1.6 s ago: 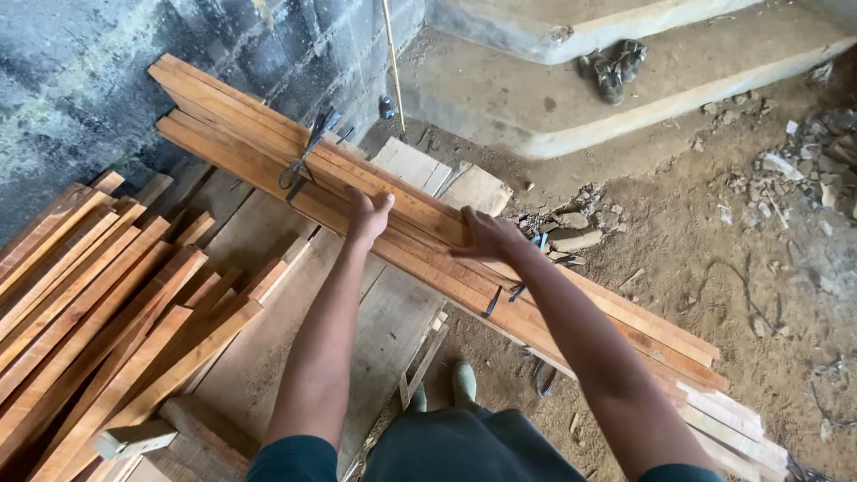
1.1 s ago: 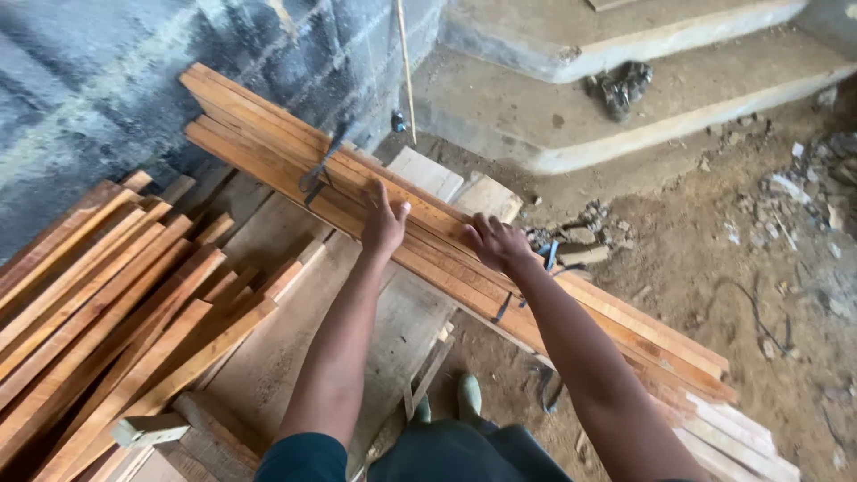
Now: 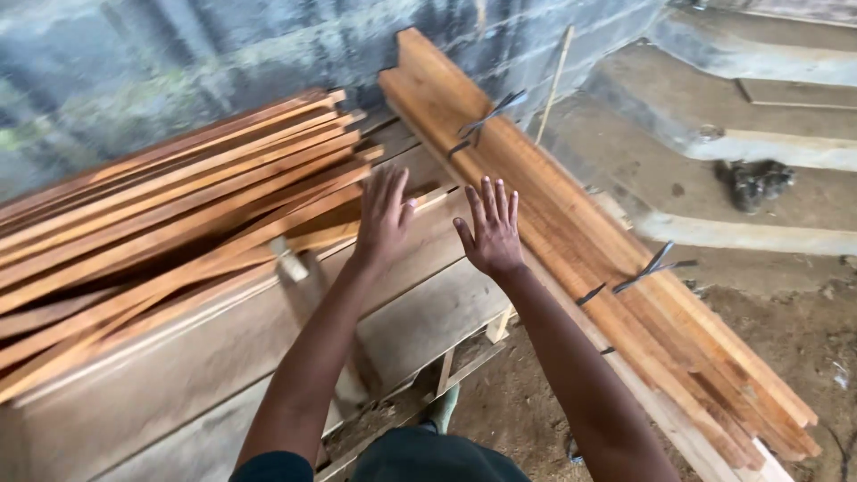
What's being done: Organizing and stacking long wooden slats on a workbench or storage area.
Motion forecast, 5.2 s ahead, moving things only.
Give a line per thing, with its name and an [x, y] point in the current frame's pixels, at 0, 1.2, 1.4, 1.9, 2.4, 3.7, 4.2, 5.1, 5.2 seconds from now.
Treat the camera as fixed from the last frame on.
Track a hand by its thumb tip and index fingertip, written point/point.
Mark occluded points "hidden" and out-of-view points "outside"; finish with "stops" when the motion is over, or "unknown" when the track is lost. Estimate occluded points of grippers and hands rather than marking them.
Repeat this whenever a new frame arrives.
reddish-brown wooden slat: hidden [26, 286] [26, 286] [26, 286] [26, 286] [26, 286] [26, 286] [71, 308] [58, 324]
left hand: [415, 198]/[408, 167] [114, 449]/[73, 429] outside outside [61, 446]/[31, 428] [19, 394]/outside outside [10, 343]/outside [2, 358]/outside
right hand: [454, 221]/[468, 188] [185, 404]/[166, 369] [104, 419]/[79, 383] [130, 409]/[101, 378] [203, 341]/[189, 309] [187, 305]/[198, 273] [141, 225]/[137, 195] [146, 242]/[171, 222] [146, 254]/[159, 235]

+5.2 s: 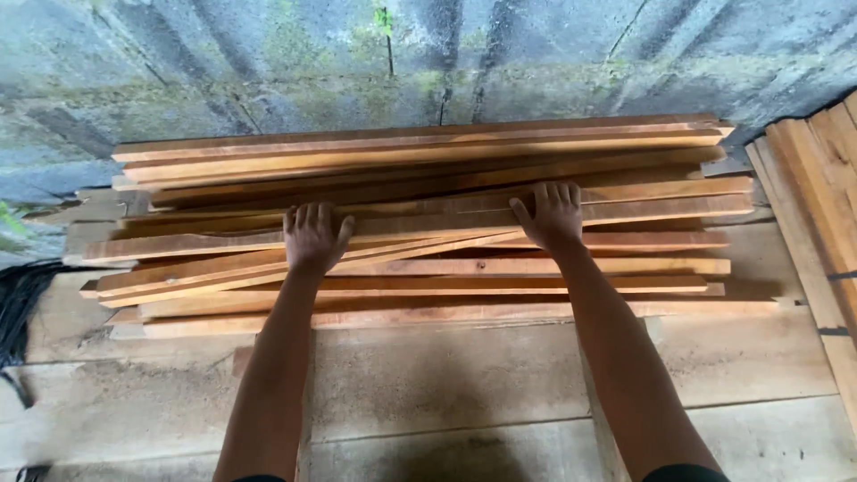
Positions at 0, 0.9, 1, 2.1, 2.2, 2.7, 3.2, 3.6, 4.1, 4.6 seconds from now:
reddish-brown wooden slat: [422, 225] [427, 290] [429, 288] [432, 261] [432, 264] [429, 299] [441, 342] [446, 380] [446, 378] [446, 369]
left hand: [349, 221]/[330, 210] [374, 309]/[352, 263] [361, 312]/[351, 268] [344, 276]/[320, 257] [347, 275]/[321, 255] [324, 310]/[303, 287] [344, 354]/[310, 328] [356, 396]/[325, 371] [365, 394]/[338, 367] [346, 377]/[335, 369]
right hand: [512, 203]/[534, 193] [511, 266]/[536, 225] [509, 270]/[537, 224] [529, 265]/[543, 238] [529, 269]/[551, 249] [535, 300]/[558, 266] [551, 343]/[580, 310] [547, 381]/[569, 349] [536, 384]/[553, 357] [552, 366]/[556, 356]

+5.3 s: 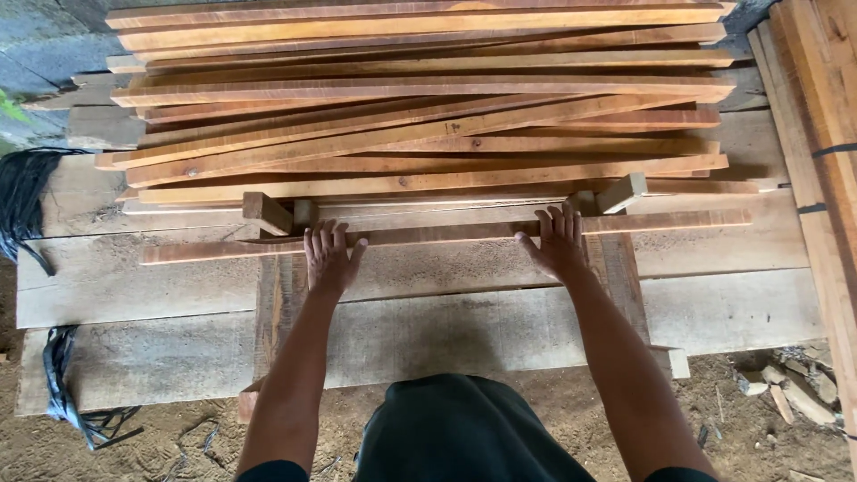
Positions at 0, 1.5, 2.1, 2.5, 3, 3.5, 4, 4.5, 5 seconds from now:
orange wooden slat with dark mark: [420, 133] [420, 133] [420, 133] [420, 133] [420, 133] [420, 133] [420, 133] [434, 147] [433, 149]
left hand: [365, 241]/[345, 225] [377, 228]/[367, 223] [371, 223]/[359, 233] [374, 223]/[360, 238] [372, 223]/[357, 239] [350, 186]/[345, 187] [348, 167]/[339, 136] [360, 179]/[343, 155] [340, 170]/[332, 154]
right hand: [518, 240]/[537, 213] [509, 227]/[524, 214] [494, 219]/[528, 232] [493, 219]/[530, 231] [492, 222]/[524, 230] [515, 165]/[524, 162] [536, 140]/[538, 107] [528, 149]/[533, 116] [535, 151]/[542, 130]

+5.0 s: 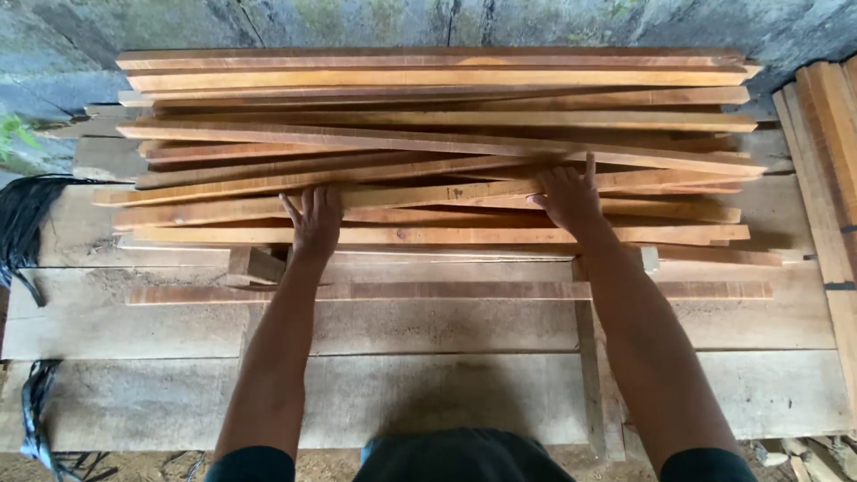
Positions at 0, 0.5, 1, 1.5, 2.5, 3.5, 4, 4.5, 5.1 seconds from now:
orange wooden slat with dark mark: [431, 195] [423, 203] [457, 203] [446, 238] [446, 300] stops
left hand: [338, 209]/[331, 194] [320, 210]/[309, 187] [297, 207]/[296, 199] [321, 242]/[304, 224] [355, 313]/[343, 290] [389, 308]/[382, 285] [350, 299]/[345, 285] [353, 305]/[341, 284] [359, 307]/[350, 286]
right hand: [537, 200]/[545, 179] [544, 221]/[559, 196] [565, 216]/[594, 189] [557, 249]/[596, 222] [526, 309]/[541, 286] [527, 308]/[532, 291] [536, 306]/[543, 286] [549, 300]/[549, 280] [535, 308]/[546, 287]

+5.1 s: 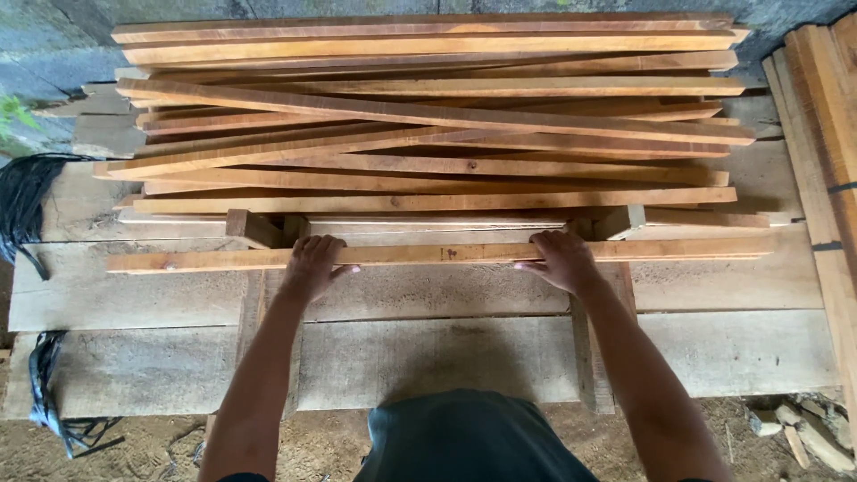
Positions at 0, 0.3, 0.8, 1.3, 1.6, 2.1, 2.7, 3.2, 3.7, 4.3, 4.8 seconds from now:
orange wooden slat with dark mark: [437, 254] [437, 253] [434, 250] [430, 252] [432, 252] [422, 255] [421, 250] [418, 248] [419, 256] [430, 253] [431, 250]
left hand: [350, 265]/[342, 245] [397, 269]/[382, 247] [346, 267]/[327, 247] [341, 267]/[319, 252] [337, 255]/[321, 255] [328, 239]/[320, 251] [324, 234]/[319, 250] [318, 236]/[318, 245] [319, 237]/[319, 239] [378, 249]/[358, 253] [389, 240]/[359, 262]
right hand: [522, 263]/[533, 243] [480, 265]/[491, 243] [510, 265]/[533, 246] [516, 241]/[537, 249] [514, 230]/[531, 245] [517, 229]/[531, 236] stops

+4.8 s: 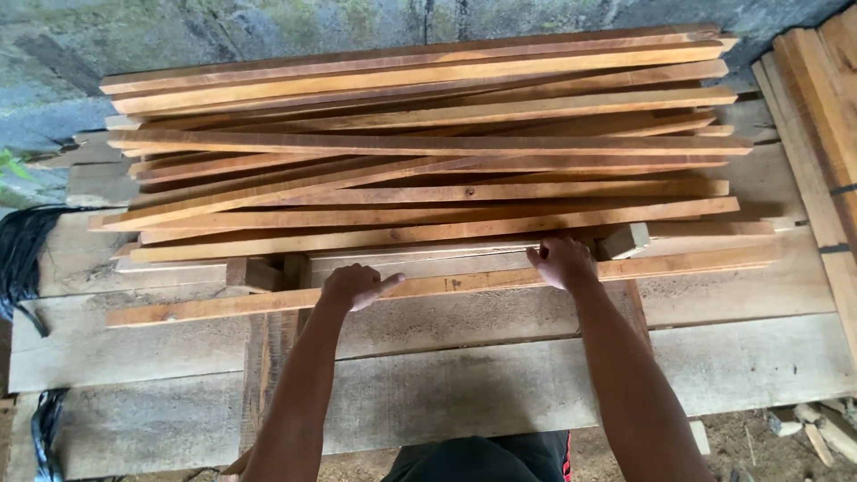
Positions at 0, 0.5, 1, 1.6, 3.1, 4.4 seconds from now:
orange wooden slat with dark mark: [442, 284] [435, 276] [424, 276] [431, 283] [430, 299] [430, 299]
long brown wooden slat: [431, 145] [431, 145] [431, 145] [431, 145] [431, 145] [422, 187]
left hand: [400, 279]/[370, 300] [385, 258]/[372, 286] [389, 291]/[374, 281] [377, 293]/[364, 276] [320, 207]/[320, 206] [318, 193]/[312, 186]
right hand: [529, 255]/[542, 267] [528, 247]/[543, 259] [523, 251]/[540, 260] [534, 255]/[537, 249] [535, 197]/[541, 181] [563, 185]/[565, 172]

